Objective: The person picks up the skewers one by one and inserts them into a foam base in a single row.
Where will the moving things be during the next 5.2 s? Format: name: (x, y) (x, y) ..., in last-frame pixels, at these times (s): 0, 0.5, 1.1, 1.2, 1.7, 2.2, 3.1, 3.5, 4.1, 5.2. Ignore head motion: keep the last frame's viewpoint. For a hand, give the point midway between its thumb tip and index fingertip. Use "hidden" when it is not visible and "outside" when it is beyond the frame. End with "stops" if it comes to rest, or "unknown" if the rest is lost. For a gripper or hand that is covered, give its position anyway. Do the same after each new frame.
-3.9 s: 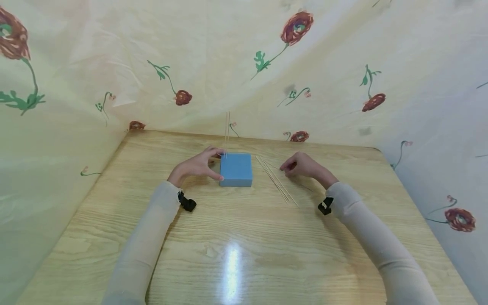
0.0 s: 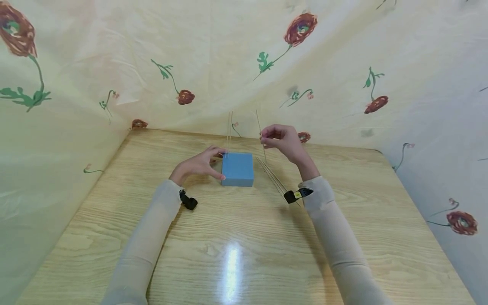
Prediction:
thin wooden skewer: (262, 136) (256, 131) (250, 128) (249, 127) (240, 129) (236, 132) (234, 133) stops
right hand: (269, 138) (263, 135) (256, 133) (255, 132) (247, 132) (243, 134) (240, 136) stops

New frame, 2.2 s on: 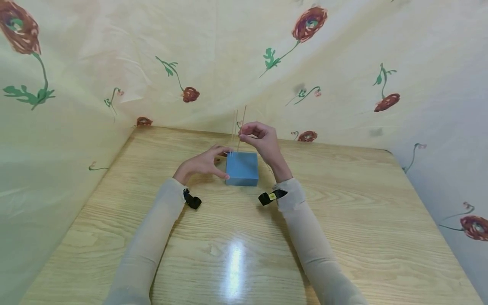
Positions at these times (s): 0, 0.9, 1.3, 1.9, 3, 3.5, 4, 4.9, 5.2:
right hand: (248, 132) (246, 135) (245, 135) (245, 135) (245, 136) (245, 137) (245, 139) (271, 152) (282, 161)

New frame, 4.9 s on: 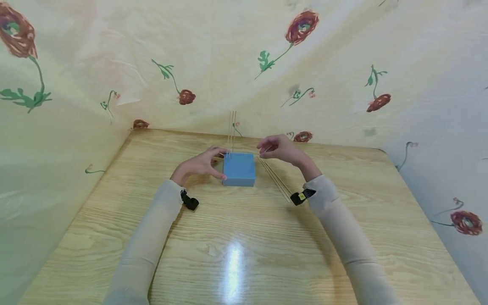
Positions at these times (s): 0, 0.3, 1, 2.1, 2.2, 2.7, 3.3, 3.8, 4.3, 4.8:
thin wooden skewer: (282, 182) (282, 182) (282, 182) (287, 178) (288, 178) (292, 178) (290, 175) (289, 171) (280, 151) (266, 136)
right hand: (266, 152) (277, 161) (286, 174) (289, 175) (291, 174) (296, 173) (297, 174) (296, 171) (292, 154) (275, 139)

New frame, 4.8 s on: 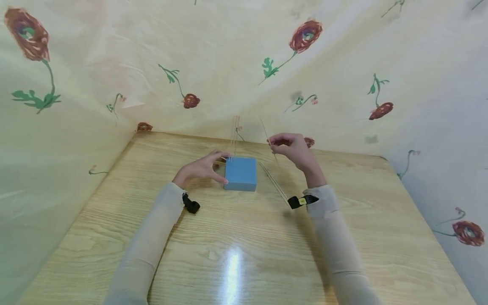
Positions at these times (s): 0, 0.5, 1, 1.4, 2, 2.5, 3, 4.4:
thin wooden skewer: (269, 141) (254, 133) (249, 134) (246, 136) (244, 137) stops
right hand: (278, 144) (261, 137) (255, 136) (252, 138) (251, 139) stops

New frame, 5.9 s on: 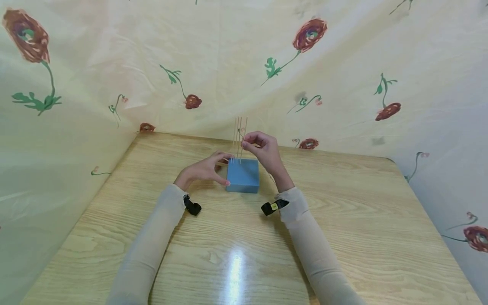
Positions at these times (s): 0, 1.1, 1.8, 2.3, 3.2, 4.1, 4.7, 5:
right hand: (250, 142) (249, 142) (249, 142) (250, 144) (259, 155) (281, 175) stops

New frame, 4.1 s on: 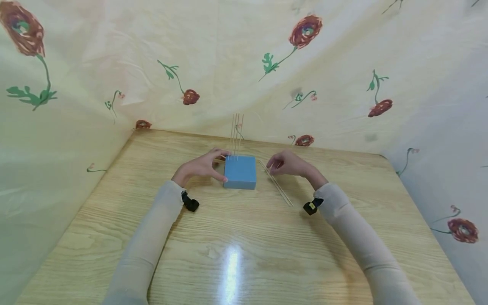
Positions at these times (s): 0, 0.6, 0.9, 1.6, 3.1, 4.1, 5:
right hand: (277, 171) (280, 174) (280, 173) (280, 173) (285, 173) (285, 175) (287, 178)

